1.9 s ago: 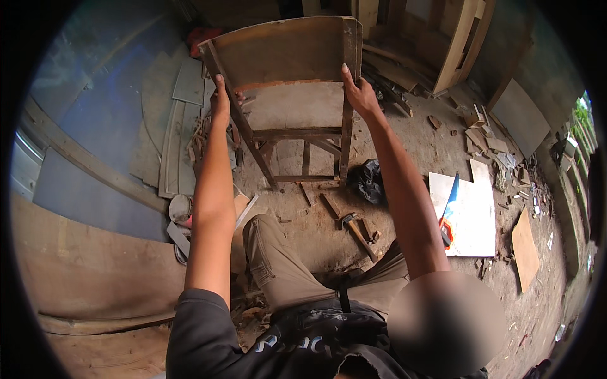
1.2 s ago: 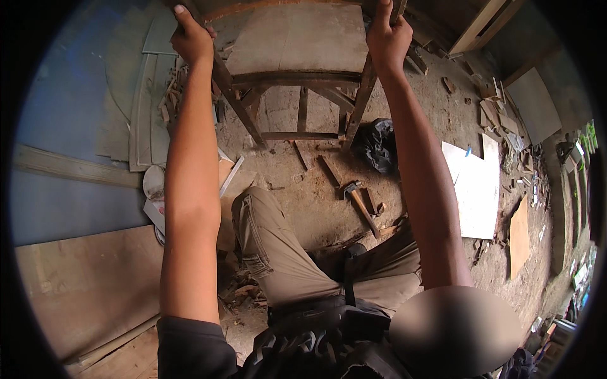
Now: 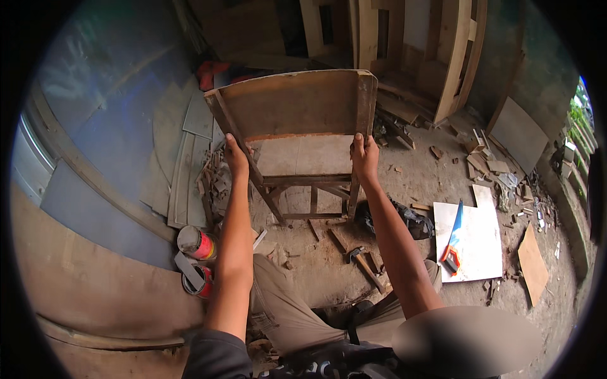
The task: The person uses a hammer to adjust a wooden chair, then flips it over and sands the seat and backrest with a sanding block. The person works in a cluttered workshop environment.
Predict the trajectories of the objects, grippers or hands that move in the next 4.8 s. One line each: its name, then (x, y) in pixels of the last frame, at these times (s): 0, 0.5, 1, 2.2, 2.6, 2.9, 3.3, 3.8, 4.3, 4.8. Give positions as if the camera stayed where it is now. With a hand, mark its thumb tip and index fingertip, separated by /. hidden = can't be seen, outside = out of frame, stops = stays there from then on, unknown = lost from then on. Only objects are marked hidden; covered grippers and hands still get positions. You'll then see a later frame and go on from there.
wooden chair with white backrest: (299, 152) (297, 200) (302, 254) (314, 191) (297, 199) (296, 191) (305, 198) (309, 199) (291, 227) (296, 229)
left hand: (227, 136)/(244, 144) (153, 247)/(190, 216) (166, 319)/(198, 305) (273, 204)/(250, 201) (225, 194)/(220, 196) (230, 203)/(224, 204) (262, 224)/(246, 225) (283, 224)/(285, 220) (278, 258)/(275, 251) (278, 269)/(270, 258)
right hand: (357, 134)/(357, 146) (394, 282)/(391, 215) (367, 368)/(362, 327) (313, 190)/(315, 201) (357, 224)/(355, 224) (361, 198)/(370, 203) (367, 213)/(373, 213) (367, 220)/(370, 220) (363, 268)/(367, 249) (323, 295)/(335, 259)

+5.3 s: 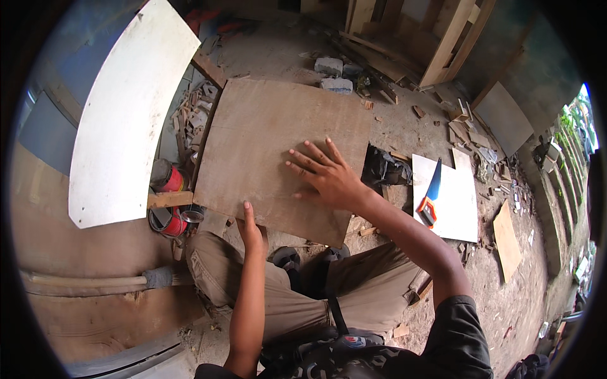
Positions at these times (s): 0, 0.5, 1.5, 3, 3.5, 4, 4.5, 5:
wooden chair with white backrest: (266, 152) (267, 147) (261, 135) (285, 120) (300, 127) (300, 132) (306, 126) (289, 132)
flat wooden slat: (395, 213) (395, 213) (395, 213) (395, 213) (395, 213) (399, 201) (405, 203) (456, 196)
left hand: (245, 204)/(242, 196) (253, 192)/(248, 190) (100, 129)/(123, 107) (300, 146)/(290, 125) (306, 174)/(295, 145) (315, 175)/(296, 147) (311, 172)/(293, 147) (356, 204)/(357, 193)
right hand: (301, 184)/(300, 147) (352, 114)/(354, 119) (353, 108)/(356, 114) (358, 115)/(360, 112) (359, 219)/(360, 224) (384, 232)/(393, 229) (375, 222)/(370, 227) (389, 230)/(374, 237)

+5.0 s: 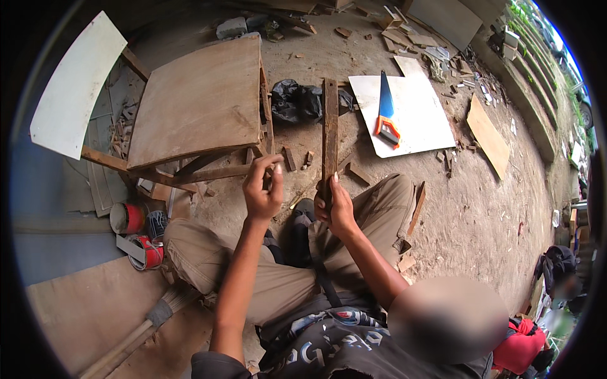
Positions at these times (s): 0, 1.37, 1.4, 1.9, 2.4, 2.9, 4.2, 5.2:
wooden chair with white backrest: (190, 112) (190, 112) (190, 112) (190, 112) (190, 112) (190, 112) (197, 127) (208, 127)
flat wooden slat: (330, 142) (209, 212) (208, 215) (205, 235) (203, 228) (244, 207) (269, 193) (288, 191)
claw hammer: hidden (271, 190) (270, 192) (270, 193) hidden hidden (259, 184) (259, 184)
left hand: (278, 166)/(275, 154) (197, 215)/(220, 200) (195, 216)/(220, 201) (204, 224)/(214, 214) (206, 214)/(207, 213) (180, 221)/(187, 218) (229, 154)/(222, 145) (253, 157)/(250, 166)
right hand: (335, 176)/(321, 190) (265, 204)/(280, 195) (265, 205)/(280, 194) (268, 208)/(276, 201) (234, 212)/(241, 215) (266, 209)/(270, 199) (269, 149)/(271, 147) (305, 193)/(314, 180)

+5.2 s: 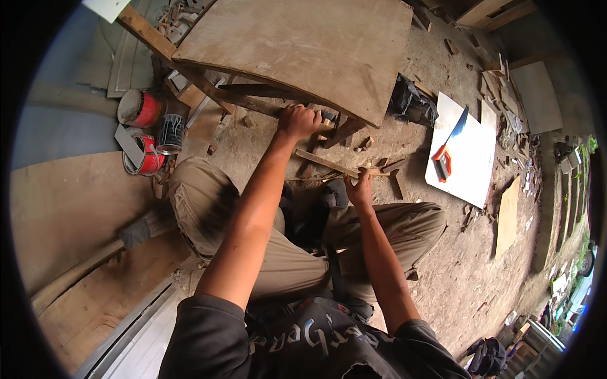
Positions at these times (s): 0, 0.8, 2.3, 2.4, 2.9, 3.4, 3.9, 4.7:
wooden chair with white backrest: (294, 57) (293, 56) (272, 54) (269, 55) (269, 62) (271, 64) (294, 46) (293, 42)
left hand: (319, 113)/(309, 119) (325, 121)/(318, 107) unknown
right hand: (346, 174)/(361, 167) (342, 170)/(353, 163) (327, 114)/(325, 118) (327, 115)/(324, 118) (326, 116)/(323, 118) (324, 119)/(321, 121) (369, 89)/(363, 96) (382, 44)/(376, 64)

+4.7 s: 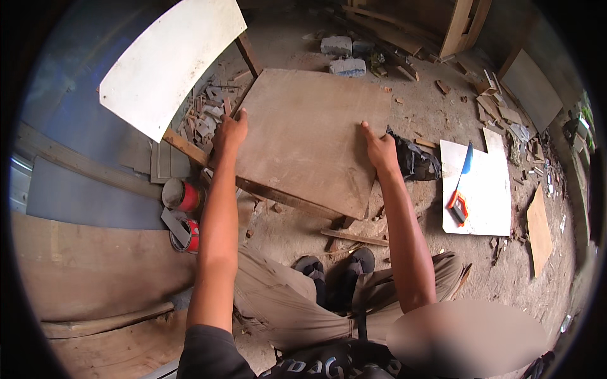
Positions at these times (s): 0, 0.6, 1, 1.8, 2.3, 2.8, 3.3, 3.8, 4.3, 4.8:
wooden chair with white backrest: (299, 137) (297, 131) (296, 127) (287, 134) (288, 131) (286, 130) (289, 131) (287, 137) (292, 137) (294, 138)
flat wooden slat: (354, 237) (354, 237) (354, 237) (355, 236) (404, 243) stops
black plastic bag: (415, 159) (415, 159) (415, 159) (415, 159) (415, 159) (407, 158) (411, 157) (395, 154) stops
left hand: (243, 113)/(223, 122) (242, 111)/(222, 113) (315, 190)/(302, 164) (329, 244)/(322, 231) (363, 167)/(356, 149) (367, 171)/(351, 147) (367, 174)/(354, 150) stops
right hand: (364, 126)/(365, 143) (354, 118)/(358, 130) (383, 168)/(382, 172) (376, 239)/(379, 233) (434, 219)/(440, 215) (409, 176)/(413, 172) (387, 149)/(386, 147) (392, 162)/(397, 149) (390, 175)/(397, 161) (388, 172)/(392, 161)

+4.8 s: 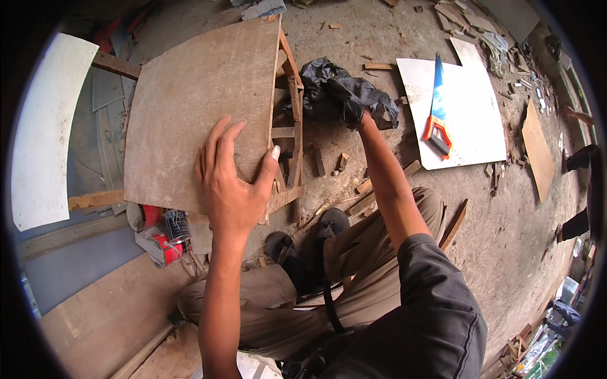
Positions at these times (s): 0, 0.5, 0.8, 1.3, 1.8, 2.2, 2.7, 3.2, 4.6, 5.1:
black plastic bag: (345, 93) (342, 94) (344, 96) (350, 94) (354, 104) stops
small metal nail: hidden hidden hidden hidden (350, 158) (298, 247) (258, 268) (252, 268) (342, 155) (426, 218)
left hand: (271, 152)/(242, 126) (270, 150)/(241, 127) (272, 148)/(243, 124) (272, 148)/(243, 123) (240, 175)/(238, 163) (286, 256)/(290, 245) (248, 266)/(259, 264) (246, 270)/(250, 267) (345, 169)/(333, 148) (421, 226)/(424, 212)
right hand: (342, 110)/(344, 96) (353, 106)/(353, 99) (362, 101)/(363, 105) (364, 105)/(370, 108) (356, 159)/(348, 161) (308, 244)/(301, 253) (265, 275)/(267, 272) (257, 272)/(260, 270) (443, 130)/(431, 130) (414, 218)/(423, 221)

